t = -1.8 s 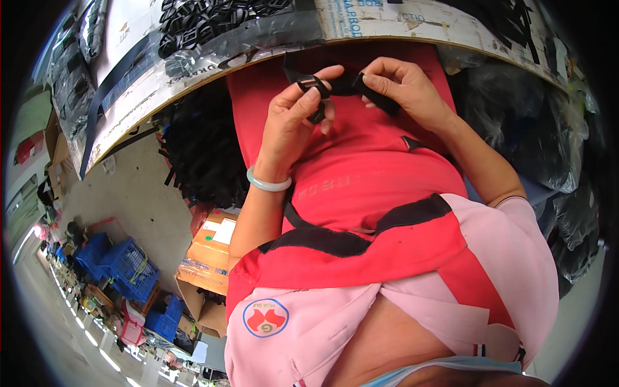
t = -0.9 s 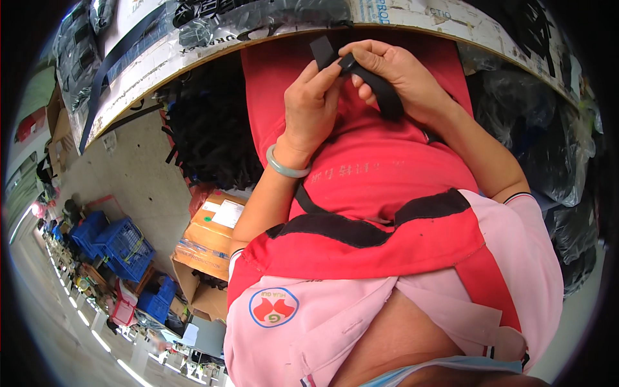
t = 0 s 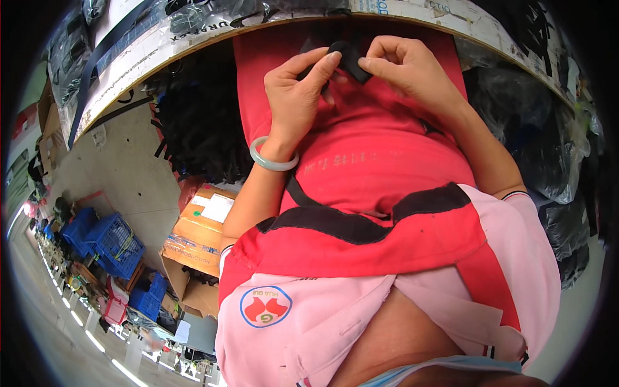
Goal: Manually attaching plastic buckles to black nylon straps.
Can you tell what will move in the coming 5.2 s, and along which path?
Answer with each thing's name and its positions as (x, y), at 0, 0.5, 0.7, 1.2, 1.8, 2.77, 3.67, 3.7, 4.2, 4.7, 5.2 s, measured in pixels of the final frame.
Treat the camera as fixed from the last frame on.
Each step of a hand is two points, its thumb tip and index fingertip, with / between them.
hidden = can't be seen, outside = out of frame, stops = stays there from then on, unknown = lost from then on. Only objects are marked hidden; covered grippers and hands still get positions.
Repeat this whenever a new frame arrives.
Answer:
black nylon strap: (354, 66) (339, 87) (262, 108) hidden hidden hidden hidden hidden hidden hidden hidden
black plastic buckle: (339, 51) (336, 75) (241, 126) hidden hidden hidden hidden hidden hidden hidden hidden
black nylon strap: hidden hidden (308, 76) (309, 73) (338, 86) (322, 101) (309, 67) (312, 66) (322, 68) (262, 100) hidden
black plastic buckle: hidden hidden hidden hidden (288, 90) (296, 64) (300, 58) (301, 55) (315, 54) (266, 130) hidden
left hand: (336, 60)/(337, 52) (327, 80)/(330, 68) (227, 139)/(230, 127) (309, 108)/(326, 101) (294, 96)/(297, 66) (299, 77)/(298, 61) (296, 68)/(304, 63) (297, 65)/(304, 61) (310, 69)/(307, 57) (260, 137)/(262, 127) outside
right hand: (365, 64)/(377, 75) (341, 68)/(348, 81) (338, 34)/(341, 44) (301, 76)/(299, 86) (342, 54)/(336, 63) (321, 59)/(319, 73) (318, 67)/(312, 61) (323, 65)/(316, 58) (325, 49)/(323, 47) (307, 50)/(308, 57) (317, 80)/(318, 85)

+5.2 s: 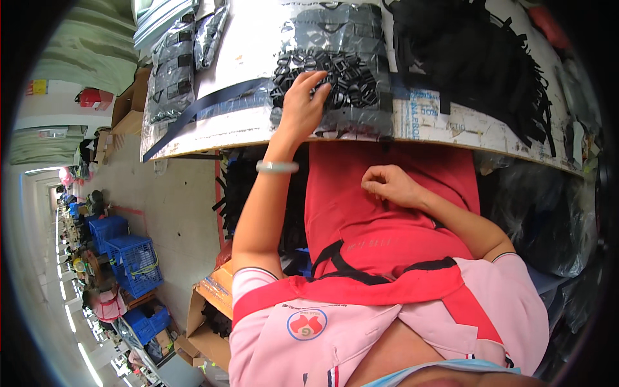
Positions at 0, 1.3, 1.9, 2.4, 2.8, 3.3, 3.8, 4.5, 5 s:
clear plastic bag of buckles: (331, 77) (337, 82) (336, 110) stops
handful of black plastic buckles: hidden hidden (354, 141) (364, 184) (361, 198) (360, 196) (360, 194) (368, 199) (366, 199)
black plastic buckle: hidden hidden hidden (389, 172) (379, 175) (375, 172) (373, 170) (385, 184) (385, 186)
left hand: (327, 86)/(324, 74) (332, 53)/(322, 43) (350, 105)/(361, 100) (366, 157)/(377, 155) (374, 177)/(377, 179) (370, 173)/(376, 177) (368, 169)/(375, 174) (383, 181)/(388, 183) (381, 183)/(386, 184)
right hand: (366, 185)/(366, 189) (373, 179)/(372, 181) (388, 149)/(385, 135) (398, 177)/(396, 174) (390, 178)/(389, 182) (375, 148)/(370, 139) (393, 145)/(391, 137) (418, 166)/(417, 158) (486, 162)/(488, 159)

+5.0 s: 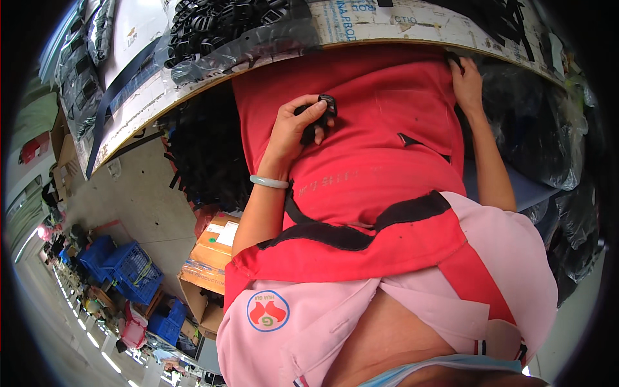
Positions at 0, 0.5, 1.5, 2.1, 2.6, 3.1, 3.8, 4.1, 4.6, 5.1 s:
handful of black plastic buckles: (309, 126) (309, 128) (320, 114) (317, 105) (308, 90) (304, 92) (305, 104) (309, 114) (196, 183) (304, 150)
black plastic buckle: (327, 104) (320, 115) (329, 82) (329, 74) (322, 63) (320, 65) (311, 71) (317, 80) (221, 155) hidden
black nylon strap: hidden hidden hidden (423, 12) (362, 85) (353, 88) (337, 89) (335, 96) (273, 150) hidden
left hand: (321, 103)/(329, 102) (311, 97)/(327, 99) (323, 83)/(331, 88) (331, 83)/(331, 97) (327, 78)/(331, 85) (321, 83)/(319, 74) (309, 74)/(312, 71) (315, 85)/(314, 77) (213, 164)/(211, 155) (313, 129)/(313, 124)
right hand: (451, 60)/(452, 57) (418, 64)/(410, 53) (406, 9)/outside (389, 41)/(385, 34) (348, 65)/(350, 76) (334, 62)/(331, 59) (337, 68)/(342, 73) (326, 73)/(337, 87) (321, 62)/(325, 70) (295, 121)/(293, 113)

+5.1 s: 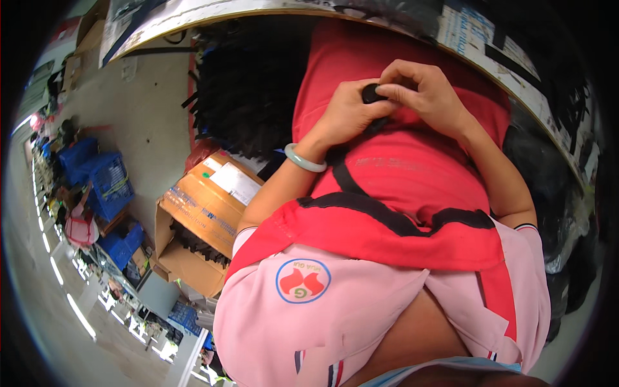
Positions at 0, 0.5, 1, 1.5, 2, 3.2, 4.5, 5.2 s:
handful of black plastic buckles: (373, 121) (379, 88) (387, 87) (402, 89) (384, 65) (386, 87) (288, 95) (365, 70)
black nylon strap: (513, 64) (513, 64) (484, 73) (448, 103) (442, 91) (424, 84) hidden hidden
black plastic buckle: (371, 93) (400, 90) (415, 66) (421, 58) (416, 46) (417, 58) hidden hidden
left hand: (395, 107)/(394, 102) (400, 96)/(400, 92) (402, 55)/(412, 65) (417, 68)/(420, 64) (407, 61)/(407, 50) (407, 57)/(409, 59) (296, 73)/(294, 56) (392, 71)/(399, 57)
right hand: (385, 90)/(383, 82) (408, 90)/(409, 91) (489, 83)/(495, 73) (443, 74)/(433, 84) (445, 59)/(431, 49) (444, 71)/(438, 57) (476, 53)/(472, 44) (414, 67)/(417, 83)

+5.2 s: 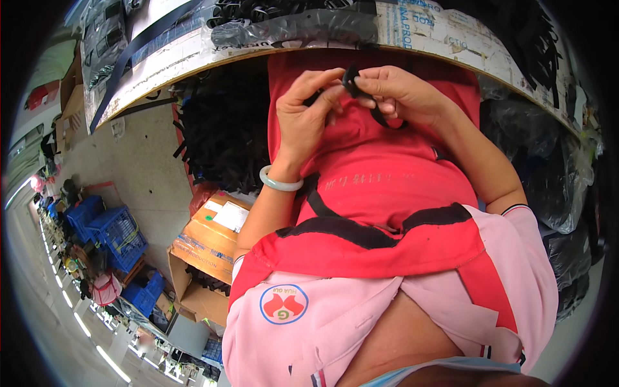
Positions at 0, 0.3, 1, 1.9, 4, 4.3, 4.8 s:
handful of black plastic buckles: (312, 99) (318, 96) hidden (315, 86) (317, 97) (315, 113) (312, 135)
black nylon strap: (377, 111) (385, 116) (391, 115) (361, 90) (353, 96) (310, 129) hidden
black plastic buckle: (350, 79) (356, 82) hidden (339, 60) (350, 83) (250, 141) hidden
left hand: (339, 90)/(342, 74) (344, 88)/(350, 70) (358, 92)/(362, 78) (337, 74)/(332, 64) (339, 85)/(341, 76) (243, 148)/(245, 140) (287, 92)/(321, 82)
right hand: (356, 81)/(365, 95) (361, 83)/(356, 97) (365, 73)/(367, 84) (353, 63)/(350, 72) (356, 82)/(358, 93) (357, 63)/(357, 70) (320, 113)/(321, 114)

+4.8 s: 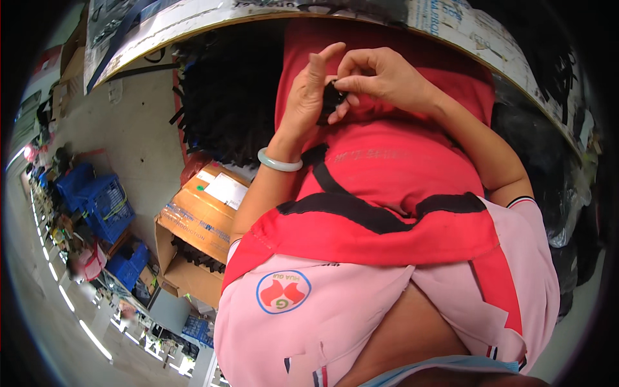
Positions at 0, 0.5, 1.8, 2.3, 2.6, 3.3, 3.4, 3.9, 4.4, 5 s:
handful of black plastic buckles: (328, 104) (339, 98) (349, 90) (351, 94) (353, 68) (353, 88) (354, 90) (351, 67) (342, 79) (332, 91)
black plastic buckle: (336, 90) (357, 70) (368, 60) (372, 59) (379, 49) (389, 62) (384, 61) (390, 55) (271, 102) hidden
black nylon strap: hidden hidden hidden (499, 55) (413, 93) (410, 88) (402, 83) (398, 74) (333, 93) hidden
left hand: (311, 55)/(343, 54) (351, 68)/(356, 74) (360, 58)/(365, 68) (365, 59)/(374, 68) (378, 60)/(384, 57) (377, 67)/(383, 58) (373, 62)/(383, 64) (381, 59)/(383, 53) (257, 100)/(267, 93) (342, 68)/(348, 66)
right hand: (340, 83)/(340, 84) (384, 50)/(385, 47) (465, 40)/(458, 18) (468, 36)/(463, 24) (413, 80)/(412, 88) (400, 55)/(393, 55) (396, 61)/(391, 60) (400, 69)/(406, 79) (443, 51)/(442, 47) (447, 77)/(442, 67)

